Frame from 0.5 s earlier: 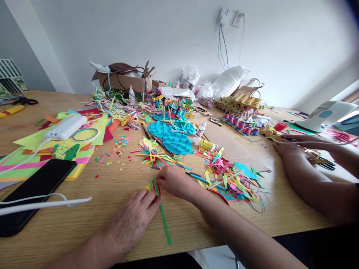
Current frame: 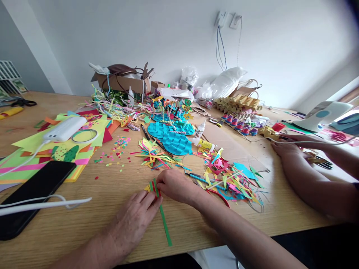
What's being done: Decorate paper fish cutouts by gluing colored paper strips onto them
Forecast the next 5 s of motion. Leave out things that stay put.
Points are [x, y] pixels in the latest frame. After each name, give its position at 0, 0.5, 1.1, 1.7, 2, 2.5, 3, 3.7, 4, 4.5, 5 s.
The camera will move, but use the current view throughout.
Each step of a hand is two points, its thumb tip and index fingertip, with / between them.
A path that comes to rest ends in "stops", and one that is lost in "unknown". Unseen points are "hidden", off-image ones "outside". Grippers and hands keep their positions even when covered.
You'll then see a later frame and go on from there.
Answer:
yellow paper fish with red and green stripes: [154, 188] [154, 187] [154, 188] [154, 188] [154, 189] [154, 189] [156, 186] [161, 183] [162, 183] [157, 186] [157, 186]
long green paper strip: [165, 226] [165, 226] [165, 226] [165, 226] [165, 226] [165, 228] [164, 221] [174, 207] [173, 198] [163, 208] [163, 209]
left hand: [147, 208]/[162, 199] [147, 209]/[162, 199] [147, 208]/[162, 199] [147, 208]/[162, 202] [142, 205]/[153, 208] [157, 214]/[159, 221] [155, 205]/[166, 204] [166, 202]/[167, 209] [166, 197]/[167, 203] [146, 190]/[160, 192] [149, 200]/[160, 197]
right hand: [161, 184]/[159, 189] [161, 184]/[159, 188] [157, 177]/[156, 180] [162, 176]/[160, 179] [176, 209]/[173, 212] [171, 240]/[174, 243] [170, 228]/[171, 234] [180, 206]/[177, 213] [176, 207]/[174, 194] [175, 208]/[172, 211] [176, 212]/[173, 214]

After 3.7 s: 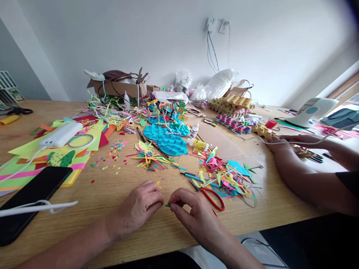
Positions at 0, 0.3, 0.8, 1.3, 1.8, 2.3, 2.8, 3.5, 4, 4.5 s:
yellow paper fish with red and green stripes: [155, 183] [157, 183] [152, 186] [152, 187] [152, 187] [152, 187] [152, 188] [149, 190] stops
long green paper strip: [167, 205] [167, 197] [157, 207] [157, 207] [158, 211] [174, 199] [169, 208] stops
left hand: [161, 201]/[162, 208] [161, 197]/[162, 202] [142, 190]/[155, 192] [144, 201]/[155, 197] [146, 201]/[155, 199] [142, 201]/[153, 199] [145, 204]/[156, 202] [137, 179]/[145, 177] [137, 180]/[145, 181] [136, 185]/[146, 184]
right hand: [174, 204]/[170, 210] [170, 205]/[168, 193] [170, 207]/[167, 210] [171, 210]/[168, 213] [170, 209]/[168, 214] [192, 202]/[189, 208] [183, 206]/[177, 204] [160, 185]/[159, 184] [159, 186]/[157, 186] [159, 190]/[159, 191]

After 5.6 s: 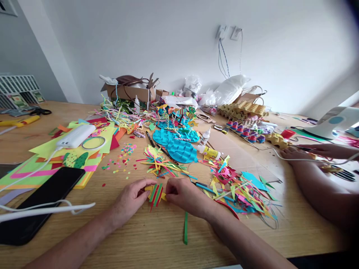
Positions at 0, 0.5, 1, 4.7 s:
yellow paper fish with red and green stripes: [155, 194] [154, 189] [155, 178] hidden
plain yellow paper fish: [153, 151] [153, 151] [153, 151] [158, 141]
left hand: [149, 191]/[158, 185] [151, 187]/[154, 179] [153, 178]/[149, 178] [152, 139]/[152, 137]
right hand: [171, 197]/[168, 197] [166, 193]/[163, 193] [166, 180]/[166, 182] unknown

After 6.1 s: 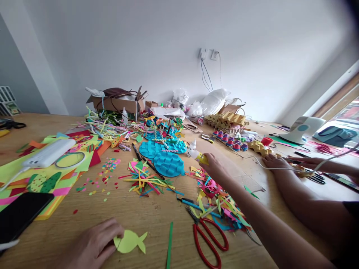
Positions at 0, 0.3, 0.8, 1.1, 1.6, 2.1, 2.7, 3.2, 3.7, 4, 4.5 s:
plain yellow paper fish: [129, 241] [134, 234] [122, 237] [122, 237] [122, 237] [134, 229] [133, 230] stops
glue bottle with yellow label: [201, 158] [196, 173] [166, 221] [162, 247] [166, 239] [154, 210] [138, 212] [131, 214] [127, 214] [128, 215] [126, 217]
left hand: [113, 243]/[124, 243] [121, 236]/[127, 240] [143, 250]/[148, 213] [158, 240]/[163, 223] [149, 243]/[166, 232] [119, 260]/[129, 238] [120, 261]/[130, 240] stops
right hand: [201, 163]/[202, 156] [194, 181]/[195, 169] [170, 232]/[170, 216] outside/[168, 232] [166, 246]/[174, 215] [149, 218]/[155, 199] [132, 220]/[141, 204] [127, 220]/[135, 210] [122, 221]/[132, 209] [123, 222]/[133, 211] [120, 222]/[131, 212]

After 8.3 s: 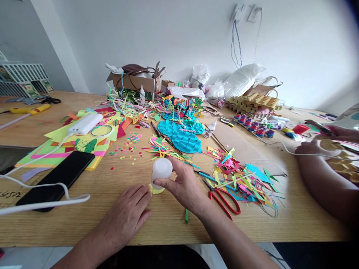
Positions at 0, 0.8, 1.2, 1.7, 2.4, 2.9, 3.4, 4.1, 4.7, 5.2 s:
glue bottle with yellow label: [162, 172] [157, 168] [161, 168] [166, 171] [171, 170] [169, 172] [169, 173] [160, 168] [156, 167] [157, 167]
right hand: [152, 179]/[160, 174] [149, 176]/[156, 168] [154, 176]/[159, 168] [158, 178]/[164, 171] [161, 179]/[167, 172] [161, 180]/[166, 171] [160, 180]/[165, 171] [151, 175]/[158, 167] stops

